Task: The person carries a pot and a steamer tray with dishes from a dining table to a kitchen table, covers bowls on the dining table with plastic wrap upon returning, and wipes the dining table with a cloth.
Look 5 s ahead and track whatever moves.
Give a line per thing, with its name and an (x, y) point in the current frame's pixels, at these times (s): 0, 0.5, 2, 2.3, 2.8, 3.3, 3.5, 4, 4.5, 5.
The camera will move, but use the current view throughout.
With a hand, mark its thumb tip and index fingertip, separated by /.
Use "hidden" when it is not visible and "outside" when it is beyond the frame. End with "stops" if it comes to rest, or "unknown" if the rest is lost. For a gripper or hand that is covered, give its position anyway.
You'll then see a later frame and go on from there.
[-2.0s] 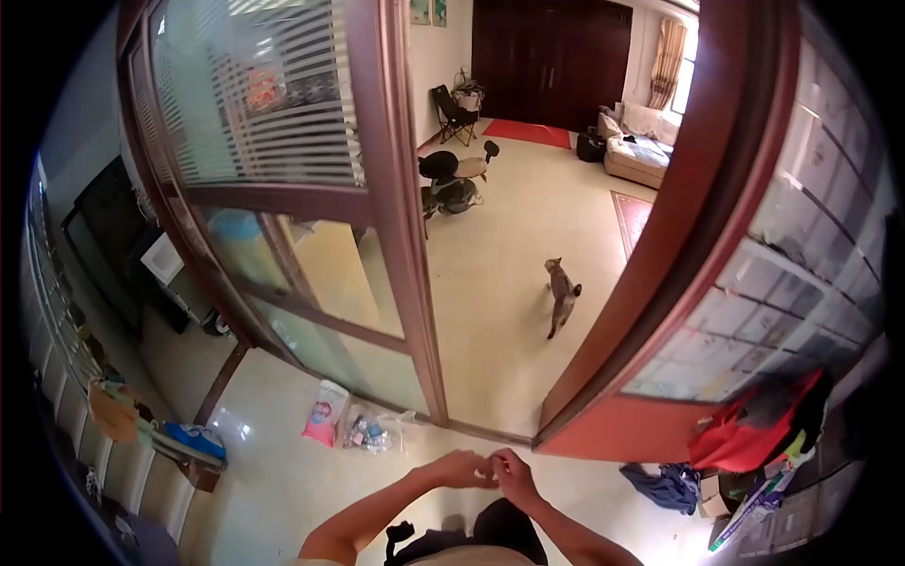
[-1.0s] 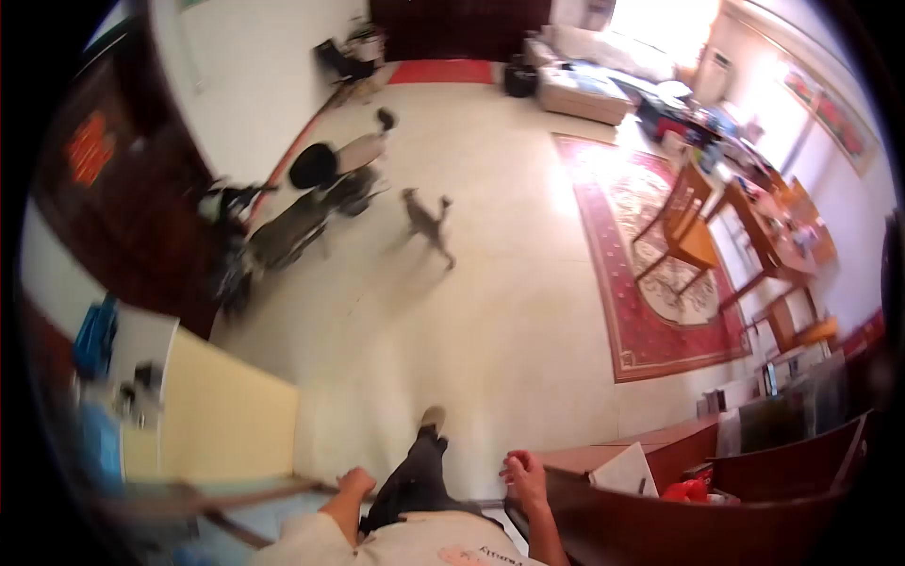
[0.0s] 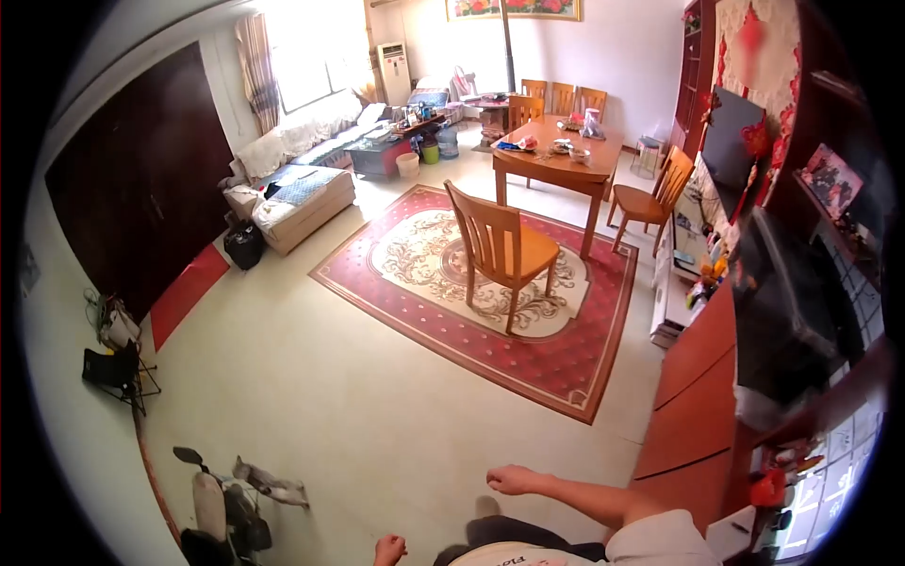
plastic-wrapped watermelon piece: (527, 143) (527, 143) (527, 143) (527, 143) (529, 141) (531, 143) (531, 148) (533, 141) (531, 144) (539, 123)

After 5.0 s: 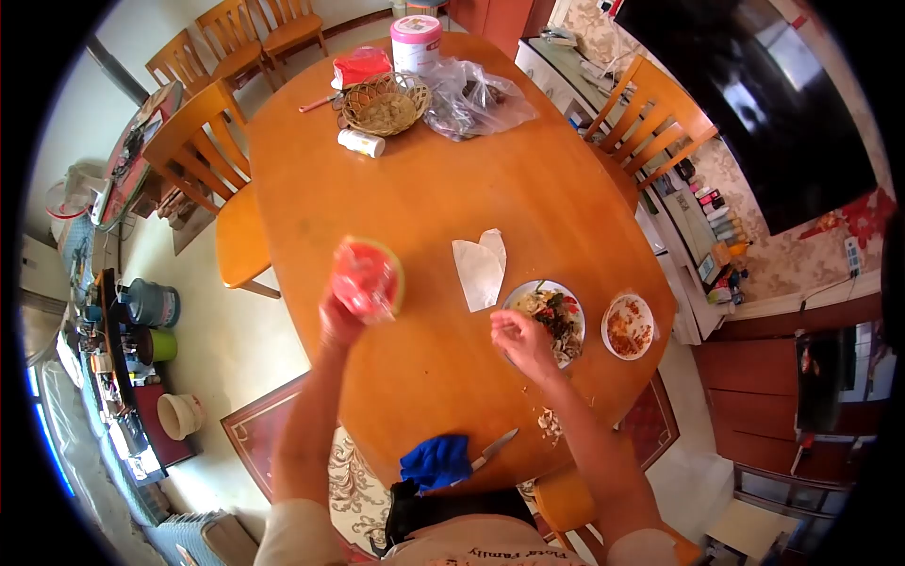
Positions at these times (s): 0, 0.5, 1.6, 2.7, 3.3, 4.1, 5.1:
plastic-wrapped watermelon piece: (366, 279) (340, 195) stops
white paper napkin: (479, 269) (452, 275) (615, 375) (619, 395) stops
pile of food scraps: (550, 423) (550, 423) (550, 423) (550, 423) (575, 438) hidden hidden
left hand: (334, 278)/(358, 263) (325, 211)/(323, 208) (488, 380)/(480, 364) (507, 436)/(506, 412) (598, 423)/(607, 405) (594, 459)/(598, 447) (533, 309)/(541, 305)
right hand: (494, 333)/(494, 320) (466, 286)/(465, 274) (632, 392)/(643, 380) (619, 432)/(629, 420) (609, 449)/(611, 431) (604, 455)/(604, 437) (549, 308)/(535, 300)

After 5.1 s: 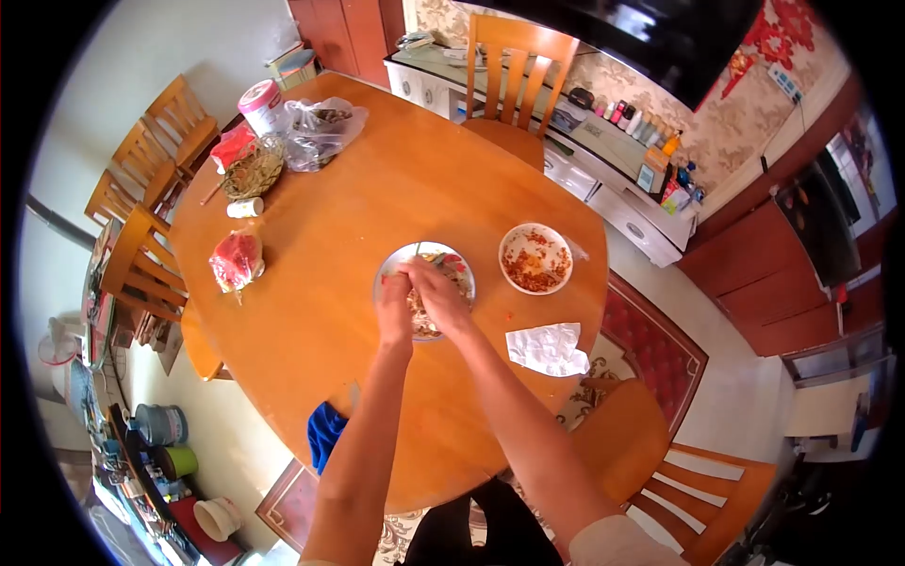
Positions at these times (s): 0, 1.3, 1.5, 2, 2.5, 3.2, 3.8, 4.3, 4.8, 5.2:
clear plastic wrap sheet: (575, 250) (563, 216) (569, 212) (541, 260) (538, 258) (550, 254) (527, 256) stops
left hand: (395, 279)/(410, 274) (551, 208)/(557, 191) (546, 206)/(544, 202) (503, 282)/(509, 274) (525, 304)/(529, 292) (508, 323)/(503, 304) (506, 268)/(497, 267) (517, 272)/(498, 278) unknown
right hand: (411, 272)/(400, 271) (589, 217)/(586, 212) (599, 213)/(599, 205) (580, 302)/(587, 296) (569, 269)/(580, 261) (620, 265)/(619, 260) (568, 253)/(558, 263) (534, 197)/(524, 211) (556, 215)/(545, 215) (556, 215)/(542, 216)

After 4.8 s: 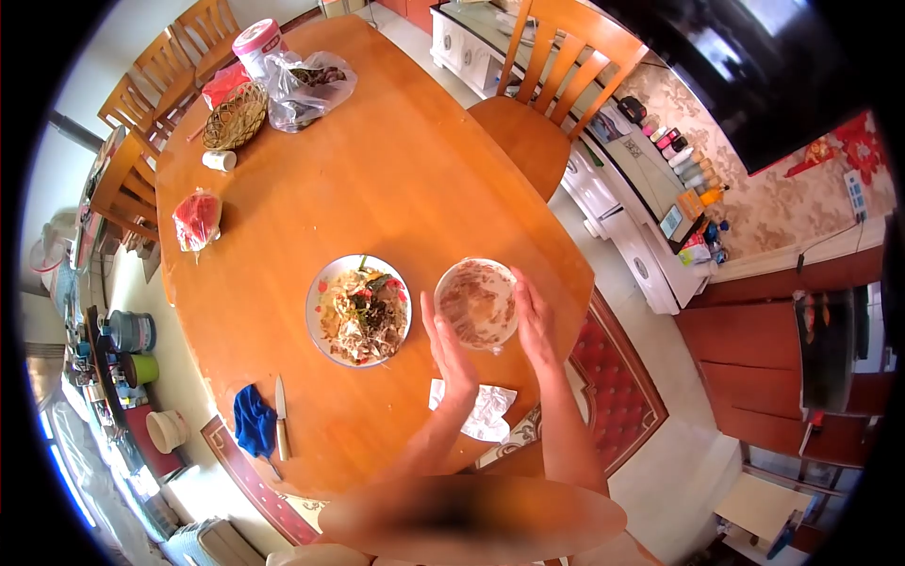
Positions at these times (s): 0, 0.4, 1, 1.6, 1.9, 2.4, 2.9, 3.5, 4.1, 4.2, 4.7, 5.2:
white paper napkin: (484, 410) (484, 410) (451, 420) (394, 404) (394, 404) (394, 386) (272, 440) (298, 385) (535, 353) (528, 359) (419, 406) (472, 459)
blue cloth: (254, 420) (254, 420) (254, 420) (254, 420) (254, 420) (254, 420) (238, 404) (257, 305) (335, 234) (380, 266) (261, 341) (386, 359)
large floral bowl of leftovers: (358, 310) (358, 310) (358, 310) (358, 299) (361, 197) (361, 177) stops
right hand: (524, 282)/(516, 269) (527, 277)/(514, 267) (465, 421)/(463, 404) (458, 383)/(469, 368) (478, 389)/(490, 374) (403, 392)/(404, 384) (282, 441)/(274, 431) (300, 379)/(297, 366) (536, 355)/(550, 343) (530, 360)/(541, 349) (427, 403)/(430, 393) (474, 428)/(466, 446)

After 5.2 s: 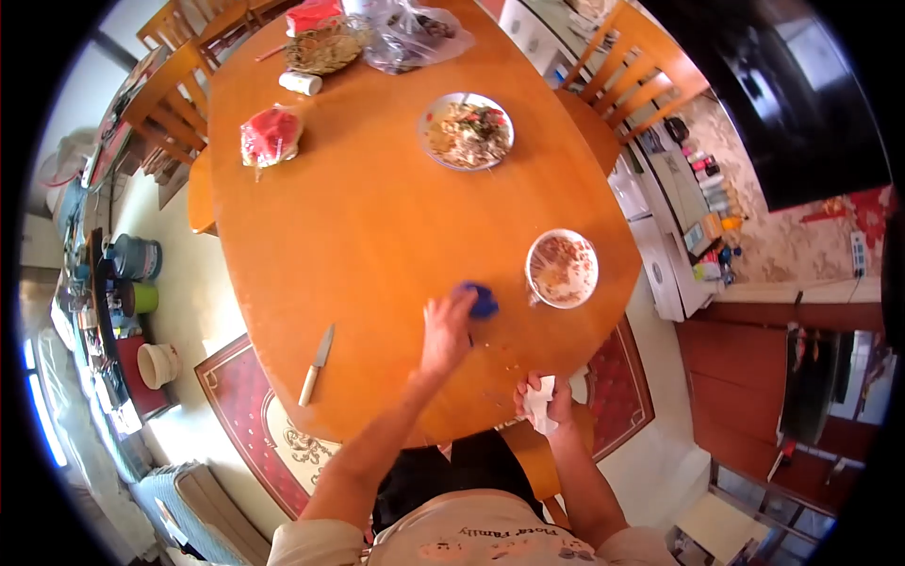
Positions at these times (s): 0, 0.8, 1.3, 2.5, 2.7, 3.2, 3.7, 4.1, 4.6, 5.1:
white paper napkin: (540, 403) (537, 423) (535, 444) (551, 413) (581, 416) (595, 320) (562, 338) (510, 391) (563, 420) (631, 373)
blue cloth: (477, 300) (426, 337) (554, 458) (574, 384) (603, 397) (424, 197) (556, 187) (576, 301) (568, 300) (665, 331)
small white bowl of chili sauce: (563, 269) (563, 269) (563, 269) (563, 269) (563, 269) (563, 269) (530, 283) (465, 313) stops
clear plastic wrap sheet: (560, 270) (560, 270) (560, 270) (560, 270) (560, 270) (560, 270) (528, 284) (463, 313) stops
left hand: (458, 319)/(472, 294) (399, 350)/(401, 326) (527, 451)/(539, 437) (546, 387)/(558, 376) (566, 399)/(579, 384) (408, 223)/(401, 197) (528, 208)/(539, 187) (569, 309)/(577, 291) (553, 298)/(549, 279) (633, 351)/(646, 335)
right hand: (548, 373)/(540, 390) (528, 399)/(505, 415) (529, 405)/(517, 407) (556, 380)/(544, 393) (586, 376)/(576, 390) (590, 267)/(576, 269) (550, 290)/(541, 303) (488, 327)/(483, 337) (575, 393)/(569, 400) (636, 322)/(626, 328)

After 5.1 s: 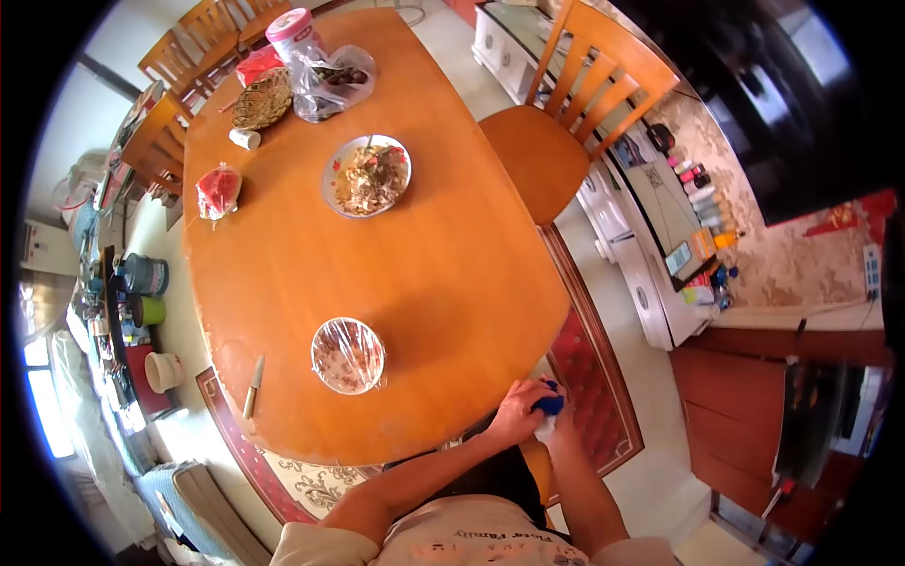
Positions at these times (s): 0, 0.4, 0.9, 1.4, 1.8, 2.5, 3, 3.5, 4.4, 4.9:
white paper napkin: (546, 427) (575, 350) (578, 336) (574, 340) (566, 356) (553, 379) (514, 427) (450, 466) (437, 377) (505, 425)
blue cloth: (547, 399) (458, 316) (441, 173) (452, 117) (558, 265) (515, 302) (487, 377) (342, 423) (374, 380) (283, 401)
small white bowl of chili sauce: (348, 355) (348, 355) (348, 355) (348, 355) (348, 355) (348, 355) (348, 355) (348, 355) (385, 339) (445, 314)
clear plastic wrap sheet: (348, 355) (348, 355) (348, 355) (348, 355) (348, 355) (348, 355) (348, 355) (348, 355) (385, 339) (442, 315)
left hand: (533, 409)/(550, 393) (455, 331)/(458, 311) (443, 190)/(440, 168) (451, 133)/(448, 114) (553, 276)/(564, 257) (506, 319)/(514, 301) (473, 396)/(485, 378) (347, 437)/(341, 420) (365, 387)/(345, 348) (295, 419)/(277, 398)
right hand: (557, 372)/(542, 379) (587, 301)/(580, 322) (584, 293)/(584, 310) (578, 305)/(565, 303) (560, 323)/(550, 325) (551, 347)/(545, 358) (508, 390)/(493, 396) (445, 430)/(433, 441) (431, 329)/(424, 342) (481, 388)/(476, 405)

